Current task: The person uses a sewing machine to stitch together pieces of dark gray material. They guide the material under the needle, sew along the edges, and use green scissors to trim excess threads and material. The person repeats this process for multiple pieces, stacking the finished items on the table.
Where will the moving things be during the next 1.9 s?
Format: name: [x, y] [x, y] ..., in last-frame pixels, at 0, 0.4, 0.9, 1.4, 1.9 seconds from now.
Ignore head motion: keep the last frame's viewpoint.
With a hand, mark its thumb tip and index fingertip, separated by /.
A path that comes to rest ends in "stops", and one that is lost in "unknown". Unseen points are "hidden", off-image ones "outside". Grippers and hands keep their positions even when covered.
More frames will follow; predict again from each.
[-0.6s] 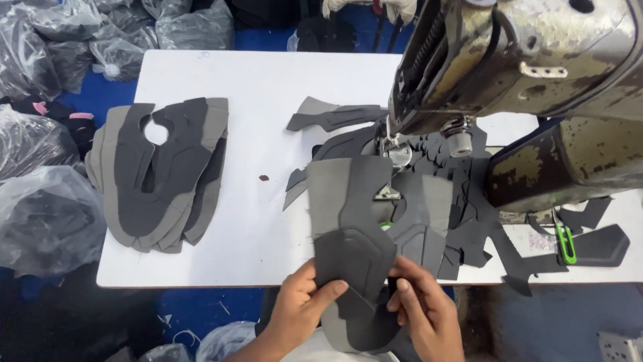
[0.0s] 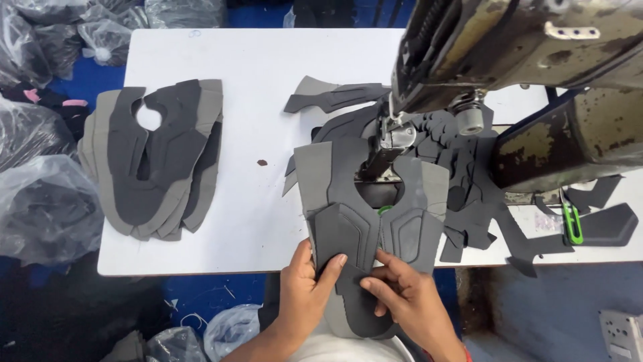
black and gray shoe upper: [368, 239] [370, 237] [371, 230] [401, 215] [400, 211]
left hand: [341, 258]/[335, 238] [356, 272]/[345, 244] [353, 275]/[353, 266] [366, 249]/[362, 245] [369, 243]/[363, 237]
right hand: [371, 282]/[377, 250] [374, 281]/[378, 250] [387, 277]/[399, 251] [428, 261]/[436, 239] [429, 255]/[436, 237]

